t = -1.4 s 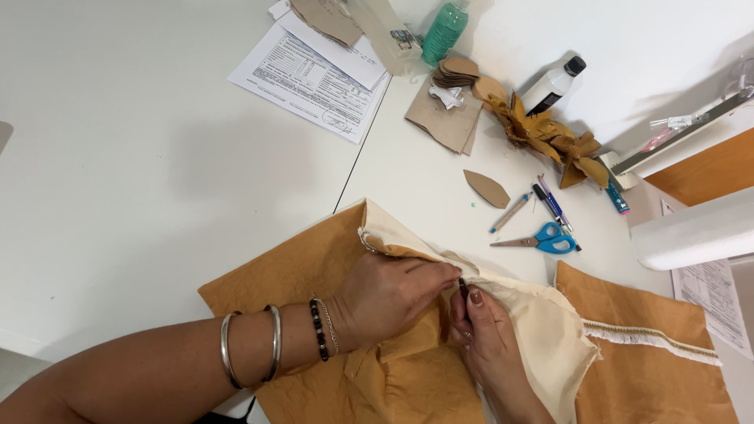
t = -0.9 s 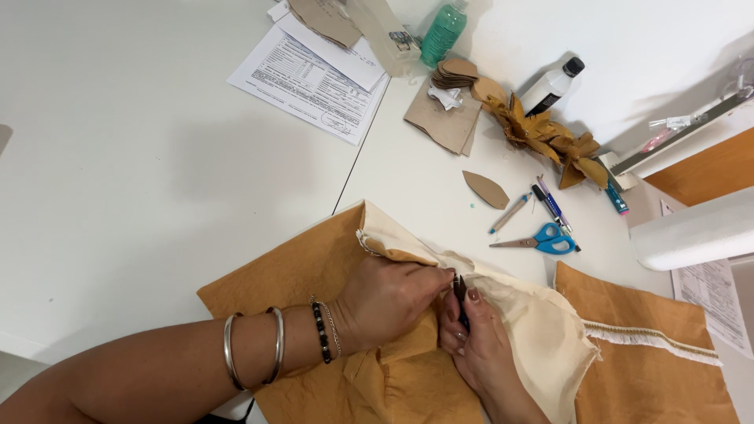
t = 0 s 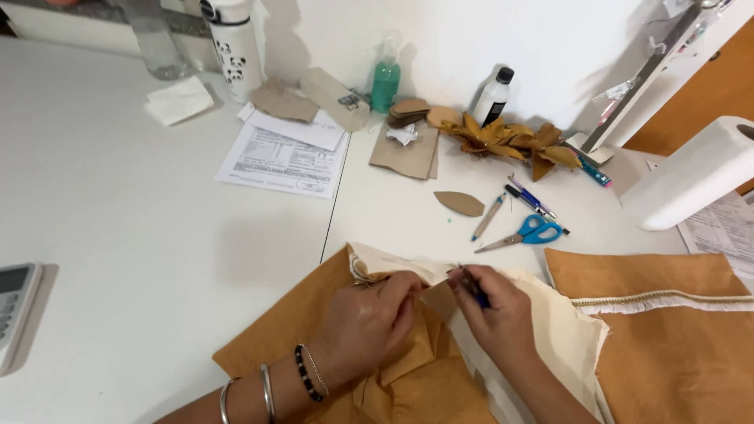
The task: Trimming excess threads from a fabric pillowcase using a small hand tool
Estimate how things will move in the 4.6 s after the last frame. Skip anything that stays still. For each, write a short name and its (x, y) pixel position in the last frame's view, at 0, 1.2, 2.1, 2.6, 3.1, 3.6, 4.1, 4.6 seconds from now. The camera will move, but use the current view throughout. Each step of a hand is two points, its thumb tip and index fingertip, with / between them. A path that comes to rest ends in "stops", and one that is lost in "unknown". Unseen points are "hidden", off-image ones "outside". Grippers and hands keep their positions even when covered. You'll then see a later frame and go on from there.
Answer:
mustard and cream fabric pillowcase: (426, 344) (409, 355) (407, 359) (405, 356) (413, 356) (405, 358) stops
small dark thread snips: (474, 286) (439, 306) (436, 307) (466, 311) (465, 297) (439, 309) (432, 303) (432, 303)
left hand: (414, 300)/(417, 292) (412, 292)/(408, 291) (412, 296)/(402, 306) (411, 294)/(401, 299) (412, 294)/(404, 293) (406, 291)/(409, 285) stops
right hand: (455, 285)/(458, 274) (448, 305)/(436, 329) (441, 297)/(439, 332) (449, 316)/(445, 288) (444, 291)/(444, 281) (447, 308)/(436, 325) (441, 300)/(433, 327) (441, 298)/(435, 328)

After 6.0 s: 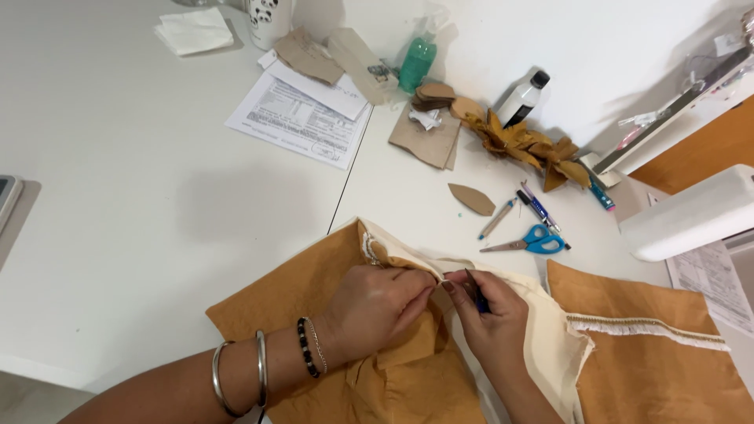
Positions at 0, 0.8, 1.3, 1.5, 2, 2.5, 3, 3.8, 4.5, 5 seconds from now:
small dark thread snips: (476, 293) (448, 296) stops
left hand: (428, 287)/(425, 290) (423, 271)/(427, 275) (423, 273)/(426, 282) (424, 275)/(427, 283) (423, 274)/(427, 279) (427, 283)/(431, 283) (427, 288)/(431, 285) (419, 287)/(429, 279) (420, 287)/(432, 275) (422, 286)/(433, 272)
right hand: (452, 282)/(452, 276) (460, 288)/(438, 316) (457, 286)/(438, 315) (458, 286)/(442, 317) (461, 288)/(444, 318) (460, 286)/(442, 315) (458, 285)/(444, 318) stops

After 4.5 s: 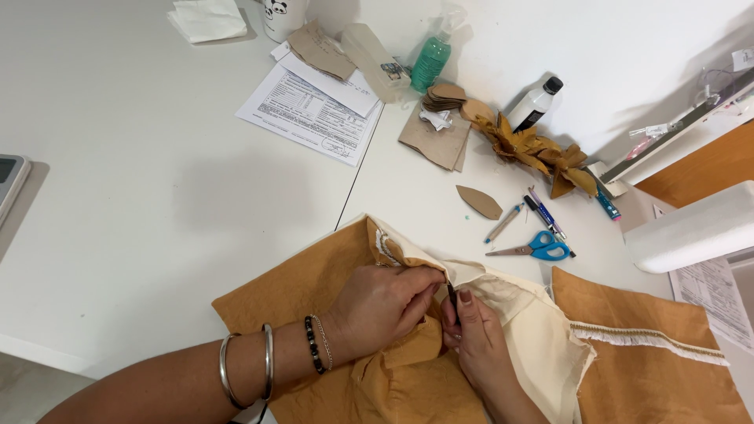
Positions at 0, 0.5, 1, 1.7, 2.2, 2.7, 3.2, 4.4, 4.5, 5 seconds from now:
mustard and cream fabric pillowcase: (422, 346) (421, 346) (422, 347) (422, 347) (423, 348) (425, 345) (442, 352) (438, 331) (433, 330) (420, 323)
small dark thread snips: (452, 297) (456, 298) (451, 297) (454, 297) (454, 299) (498, 312) (501, 295) (476, 282) (475, 284) (476, 275)
left hand: (430, 289)/(442, 277) (432, 288)/(443, 275) (431, 288)/(441, 274) (432, 290)/(442, 276) (432, 297)/(442, 292) (430, 290)/(442, 284) (436, 297)/(439, 292) (422, 281)/(438, 274) (423, 288)/(438, 278) (414, 273)/(417, 268)
right hand: (465, 289)/(451, 326) (467, 290)/(454, 326) (463, 290)/(450, 327) (467, 287)/(453, 325) (464, 288)/(452, 324) (477, 307)/(476, 285) (479, 286)/(481, 278) (461, 273)/(460, 263) (457, 279)/(460, 265) (468, 280)/(458, 272)

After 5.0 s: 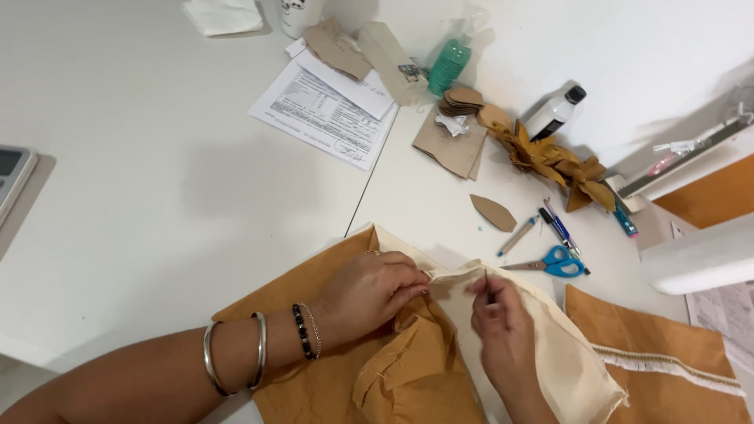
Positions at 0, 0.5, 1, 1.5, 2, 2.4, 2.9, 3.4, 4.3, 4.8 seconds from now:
small dark thread snips: (489, 294) (444, 303) (446, 303) (444, 302) (447, 307) (452, 300) (451, 304) (448, 305) (482, 313) (498, 304)
left hand: (425, 289)/(428, 284) (423, 288)/(430, 284) (424, 290)/(431, 286) (427, 296)/(435, 292) (419, 291)/(432, 290) (417, 295)/(431, 290) (425, 326)/(428, 288) (413, 295)/(432, 291) (422, 300)/(435, 298) (454, 325)/(424, 284)
right hand: (481, 300)/(470, 289) (456, 297)/(432, 324) (459, 297)/(436, 323) (453, 294)/(443, 329) (458, 299)/(438, 330) (462, 294)/(444, 325) (462, 300)/(443, 329) (459, 301)/(445, 331) (461, 297)/(459, 289) (471, 292)/(473, 284)

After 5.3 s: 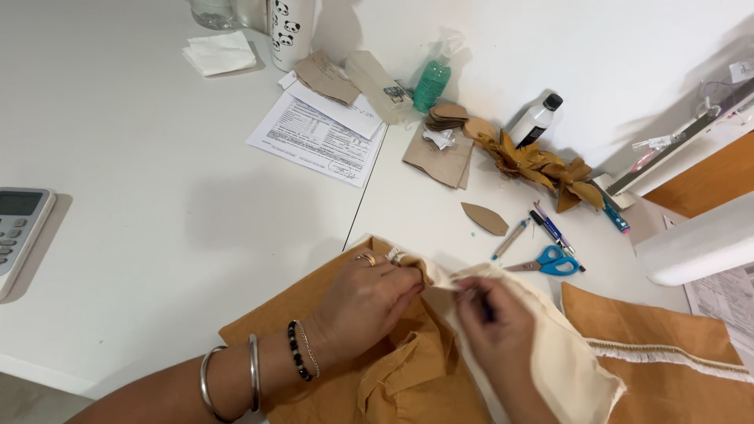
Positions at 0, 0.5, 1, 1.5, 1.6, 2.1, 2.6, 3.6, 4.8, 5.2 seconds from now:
small dark thread snips: (484, 306) (475, 291) (444, 304) (445, 306) (444, 306) (444, 306) (445, 306) (444, 306) (480, 293) (470, 302)
left hand: (422, 287)/(420, 287) (426, 286)/(417, 284) (424, 294)/(424, 291) (427, 300)/(427, 296) (428, 300)/(427, 296) (426, 299)/(429, 294) (425, 300)/(427, 296) (427, 302)/(428, 298) (432, 298)/(427, 298) (447, 307)/(431, 294)
right hand: (458, 298)/(457, 289) (479, 303)/(460, 298) (458, 299)/(433, 326) (457, 301)/(437, 329) (455, 300)/(437, 332) (454, 299)/(440, 332) (457, 299)/(439, 332) (453, 300)/(445, 334) (454, 288)/(453, 280) (447, 296)/(450, 285)

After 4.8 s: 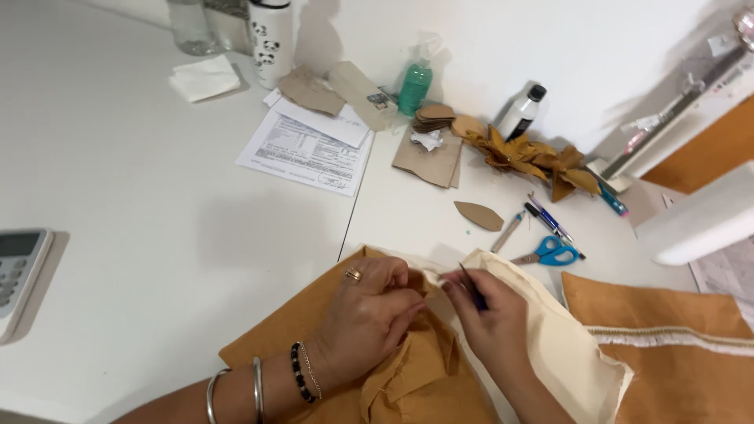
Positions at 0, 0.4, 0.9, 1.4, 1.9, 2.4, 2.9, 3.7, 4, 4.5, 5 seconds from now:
small dark thread snips: (472, 290) (463, 300) (464, 299) (473, 289) (430, 298) (429, 295) (427, 297) (429, 298) stops
left hand: (420, 299)/(417, 300) (436, 307)/(420, 296) (422, 303)/(406, 304) (422, 294)/(420, 303) (416, 276)/(400, 309) (413, 277)/(400, 310) (415, 279)/(400, 312) (416, 283)/(396, 312) stops
right hand: (446, 287)/(445, 279) (440, 296)/(442, 284) (442, 297)/(441, 283) (448, 285)/(454, 270) (441, 300)/(422, 322) (440, 298)/(424, 323) (437, 298)/(423, 324) (439, 298)/(426, 328) (438, 300)/(426, 330) stops

